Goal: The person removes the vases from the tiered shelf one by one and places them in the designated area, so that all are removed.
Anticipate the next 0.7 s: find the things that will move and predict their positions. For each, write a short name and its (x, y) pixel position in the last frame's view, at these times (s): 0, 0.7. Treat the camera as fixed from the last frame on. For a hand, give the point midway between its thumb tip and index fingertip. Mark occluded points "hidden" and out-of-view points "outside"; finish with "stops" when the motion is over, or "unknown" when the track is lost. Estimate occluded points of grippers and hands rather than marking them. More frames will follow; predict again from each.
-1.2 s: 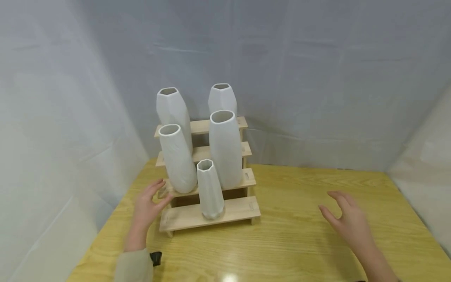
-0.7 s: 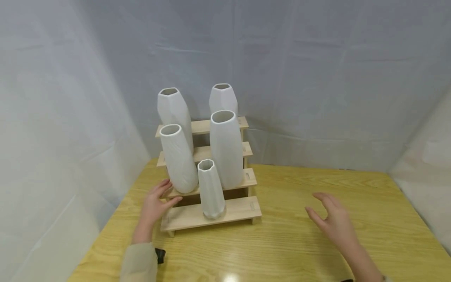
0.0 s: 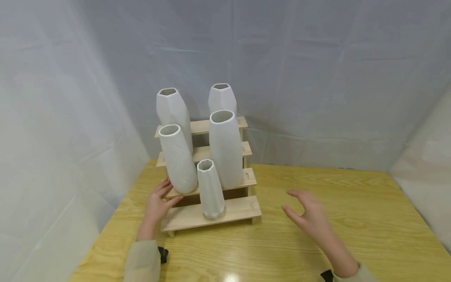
right hand: (277, 198) (247, 196)

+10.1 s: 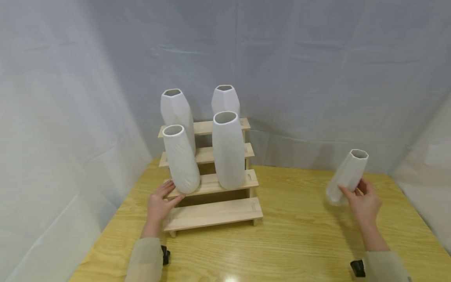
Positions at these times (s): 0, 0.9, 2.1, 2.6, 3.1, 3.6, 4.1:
small white fluted vase: (347, 178) (364, 176) (374, 178) stops
right hand: (338, 180) (355, 177) (365, 179) (367, 180) (370, 181) (372, 184) (361, 185)

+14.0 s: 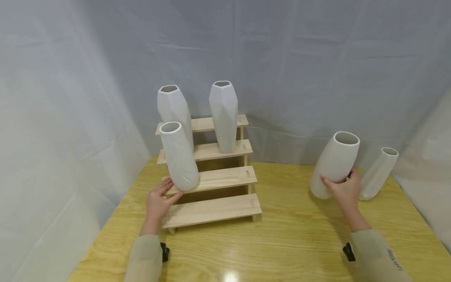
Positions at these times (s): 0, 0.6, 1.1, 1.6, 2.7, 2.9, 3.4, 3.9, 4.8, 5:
large smooth white oval vase: (335, 165) (339, 166) (342, 166) stops
right hand: (324, 171) (329, 171) (332, 170) (333, 170) (336, 171) (335, 171) (335, 171) (338, 171) (334, 181) (326, 182)

